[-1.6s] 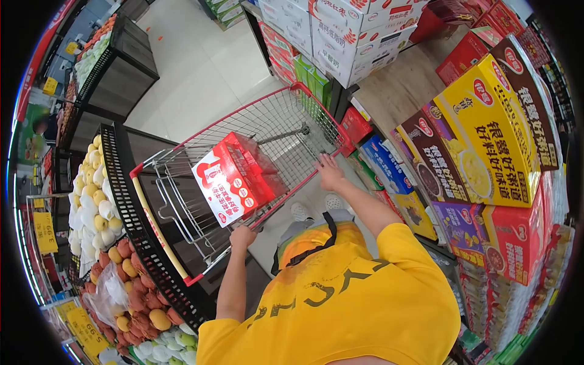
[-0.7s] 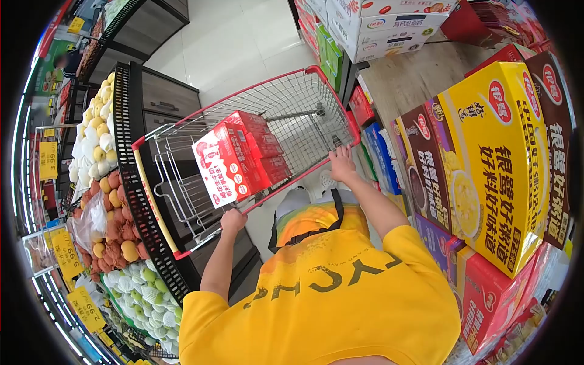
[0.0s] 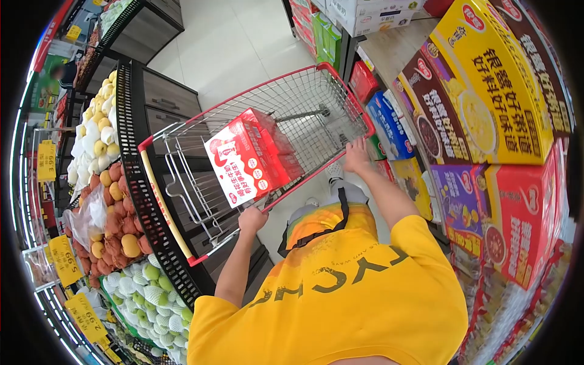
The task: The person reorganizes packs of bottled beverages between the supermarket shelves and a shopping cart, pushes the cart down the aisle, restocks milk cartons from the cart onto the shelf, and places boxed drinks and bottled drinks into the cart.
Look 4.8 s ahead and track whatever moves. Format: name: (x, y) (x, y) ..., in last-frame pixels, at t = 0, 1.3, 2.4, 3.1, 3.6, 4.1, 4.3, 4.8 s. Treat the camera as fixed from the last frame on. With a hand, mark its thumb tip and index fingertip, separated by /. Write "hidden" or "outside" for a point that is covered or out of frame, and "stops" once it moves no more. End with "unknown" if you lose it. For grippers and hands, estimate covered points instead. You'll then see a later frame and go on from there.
red-rimmed wire shopping cart: (263, 155) (289, 200) (318, 250) (340, 269) (347, 281) (343, 278) (344, 275) (346, 266)
left hand: (267, 213)/(257, 215) (277, 261)/(269, 259) (313, 297)/(303, 296) (331, 313)/(318, 312) (338, 322)/(328, 321) (339, 323)/(329, 321) (338, 322)/(328, 320) (338, 321)/(327, 313)
right hand: (346, 167)/(350, 145) (359, 242)/(359, 217) (378, 279)/(387, 259) (389, 295)/(397, 277) (394, 300)/(402, 283) (397, 300)/(403, 284) (408, 302)/(415, 292) (415, 311)/(416, 308)

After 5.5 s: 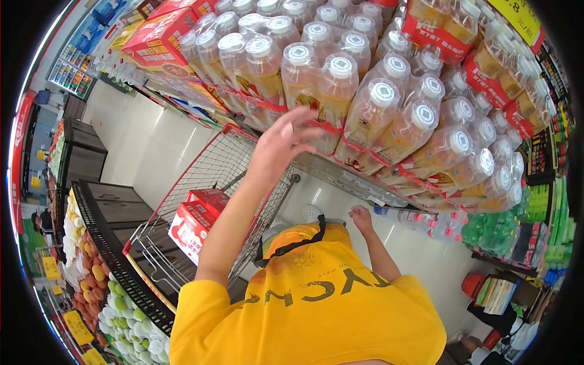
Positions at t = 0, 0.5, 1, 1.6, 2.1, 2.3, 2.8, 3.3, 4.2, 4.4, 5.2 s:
shrink-wrapped four-pack of amber drink bottles: (319, 84) (319, 84) (299, 142) (219, 196) (205, 186) (212, 176) (216, 175) (221, 173) (201, 180) stops
left hand: (292, 130)/(309, 119) (277, 95)/(306, 94) (252, 177)/(268, 186) (238, 250)/(235, 221) (215, 176)/(221, 187) (216, 167)/(222, 174) (213, 172)/(220, 177) (219, 168)/(226, 173) (244, 202)/(235, 194) (260, 217)/(252, 207) (253, 214)/(255, 212)
right hand: (352, 213)/(352, 209) (347, 217)/(346, 214) (334, 151)/(305, 141) unknown

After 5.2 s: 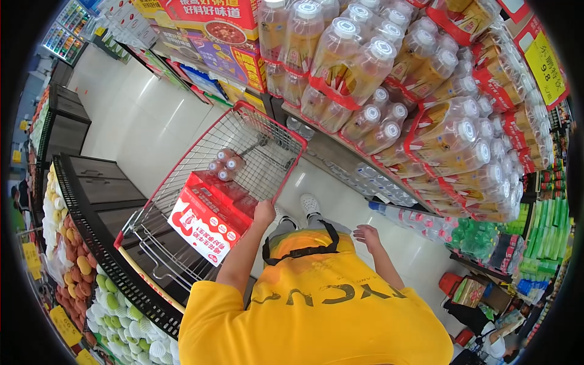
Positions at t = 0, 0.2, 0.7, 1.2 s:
red-rimmed wire shopping cart: (219, 196) (216, 197) (213, 196) (207, 190)
left hand: (272, 205)/(273, 202) (269, 203)/(269, 200) (268, 202)/(266, 198) (259, 196)/(260, 188)
right hand: (361, 227)/(357, 227) (360, 232)/(356, 231) (347, 232)/(343, 232) (335, 242)/(332, 241)

